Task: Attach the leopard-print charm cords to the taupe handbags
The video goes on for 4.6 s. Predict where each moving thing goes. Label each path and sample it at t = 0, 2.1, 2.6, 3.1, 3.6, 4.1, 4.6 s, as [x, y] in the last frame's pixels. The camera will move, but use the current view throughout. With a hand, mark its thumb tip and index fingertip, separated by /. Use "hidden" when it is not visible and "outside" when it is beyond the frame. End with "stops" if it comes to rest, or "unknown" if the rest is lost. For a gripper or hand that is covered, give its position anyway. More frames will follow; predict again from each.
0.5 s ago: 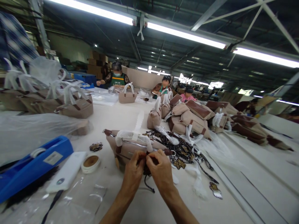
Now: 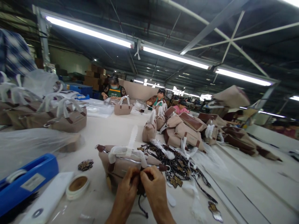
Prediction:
taupe handbag with white-wrapped handles: [125, 169] [124, 157] [121, 160] [123, 163] [126, 162] [126, 163] [127, 158]
black braided charm cord: [142, 202] hidden hidden hidden [150, 190] [150, 190] [142, 186]
right hand: [144, 172]/[142, 176] [153, 161]/[153, 167] [159, 156]/[156, 160] [157, 162]/[155, 162] [146, 165]/[143, 166] [146, 163]/[143, 165] [146, 165]/[147, 169]

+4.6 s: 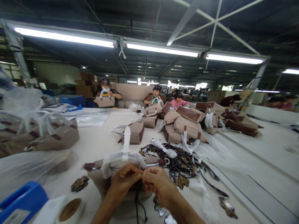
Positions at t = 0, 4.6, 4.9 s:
taupe handbag with white-wrapped handles: [119, 173] [119, 121] [119, 121]
left hand: [141, 175]/[140, 176] [148, 208]/[151, 213] [146, 222]/outside
right hand: [142, 176]/[144, 181] [149, 160]/[150, 154] [152, 174]/[149, 163]

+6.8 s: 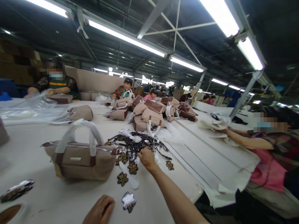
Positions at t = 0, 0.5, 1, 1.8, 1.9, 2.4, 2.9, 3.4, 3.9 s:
leopard-print flower charm with metal ring: [170, 165] [173, 166] [129, 199] [92, 222] [91, 221] [97, 207] [96, 207] [94, 192] [99, 171]
black braided charm cord: [154, 157] [168, 152] [130, 167] [106, 177] [107, 178] [131, 163] [105, 212] [106, 194] [106, 173]
right hand: [140, 154]/[143, 152] [166, 152]/[167, 153] [121, 180]/[125, 176] [92, 191]/[98, 183] [94, 190]/[98, 184] [132, 170]/[134, 165] [103, 185]/[103, 193] [104, 169]/[102, 176] [103, 151]/[104, 158]

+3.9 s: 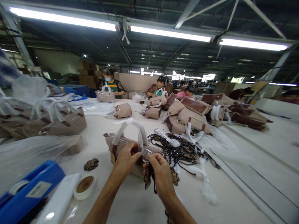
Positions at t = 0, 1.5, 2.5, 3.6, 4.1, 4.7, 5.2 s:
taupe handbag with white-wrapped handles: [128, 152] [126, 157] [125, 157] [125, 149] [127, 159] [131, 164] [131, 164]
leopard-print flower charm with metal ring: [147, 174] [153, 166] [146, 165] hidden [142, 165] [138, 172] [138, 172]
black braided charm cord: [153, 179] [154, 169] [138, 179] [129, 179] [141, 180] [142, 186] [142, 186]
thin white plastic tag fastener: hidden hidden hidden hidden hidden [208, 192] [200, 217]
left hand: [140, 152]/[141, 150] [145, 149]/[145, 153] [145, 153]/[145, 155] [141, 148]/[139, 149] [144, 158]/[141, 150] [141, 181]/[140, 176] [209, 215]/[201, 215]
right hand: [150, 153]/[149, 160] [151, 148]/[152, 155] [147, 153]/[148, 154] unknown

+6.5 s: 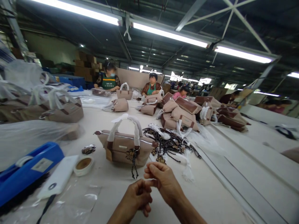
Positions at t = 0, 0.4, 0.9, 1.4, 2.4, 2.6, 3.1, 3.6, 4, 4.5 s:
leopard-print flower charm with metal ring: [131, 154] [131, 154] [131, 154] [135, 154] [133, 155] [133, 156] [134, 156] [136, 155] [136, 158] [135, 158]
black braided charm cord: [134, 166] [134, 166] [134, 166] [138, 166] [130, 181] [130, 162] [135, 171] [134, 162] [139, 170] [135, 172]
thin white plastic tag fastener: [147, 179] [147, 178] [139, 170] [138, 153] hidden hidden hidden hidden hidden hidden
left hand: [154, 194]/[150, 190] [150, 189]/[146, 190] [148, 199]/[145, 195] [136, 156]/[134, 154] [133, 159]/[134, 153] [132, 159]/[133, 154] [133, 156]/[134, 154] [132, 151]/[135, 151] [134, 154]/[135, 153] [132, 155]/[135, 156]
right hand: [150, 165]/[147, 167] [149, 165]/[147, 166] [140, 166]/[140, 166] [141, 153]/[138, 153] [140, 154]/[137, 155] [140, 154]/[136, 156] [139, 153]/[135, 156] [141, 150]/[138, 152] [142, 151]/[138, 154] [140, 153]/[137, 155]

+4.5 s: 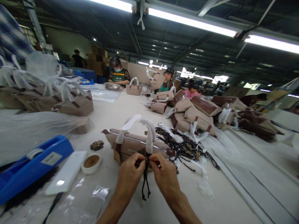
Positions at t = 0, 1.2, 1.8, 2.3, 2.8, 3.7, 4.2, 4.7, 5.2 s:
taupe handbag with white-wrapped handles: [137, 151] [137, 151] [137, 151] [137, 151] [137, 151] [132, 148] [130, 147] [136, 150] [140, 147]
leopard-print flower charm with metal ring: [147, 164] [147, 161] [147, 162] hidden hidden [148, 159] [148, 158] [148, 156] [148, 156]
black braided charm cord: [146, 181] [153, 173] [155, 180] hidden hidden [151, 167] [152, 166] [149, 168] [149, 168]
left hand: [144, 160]/[146, 162] [143, 154]/[143, 152] [142, 157]/[145, 152] [149, 159]/[149, 147] [147, 158]/[149, 148] [144, 145]/[146, 148] [143, 145]/[148, 145] [126, 143]/[125, 139] [107, 133]/[104, 133]
right hand: [153, 160]/[149, 162] [154, 154]/[149, 150] [152, 156]/[148, 157] unknown

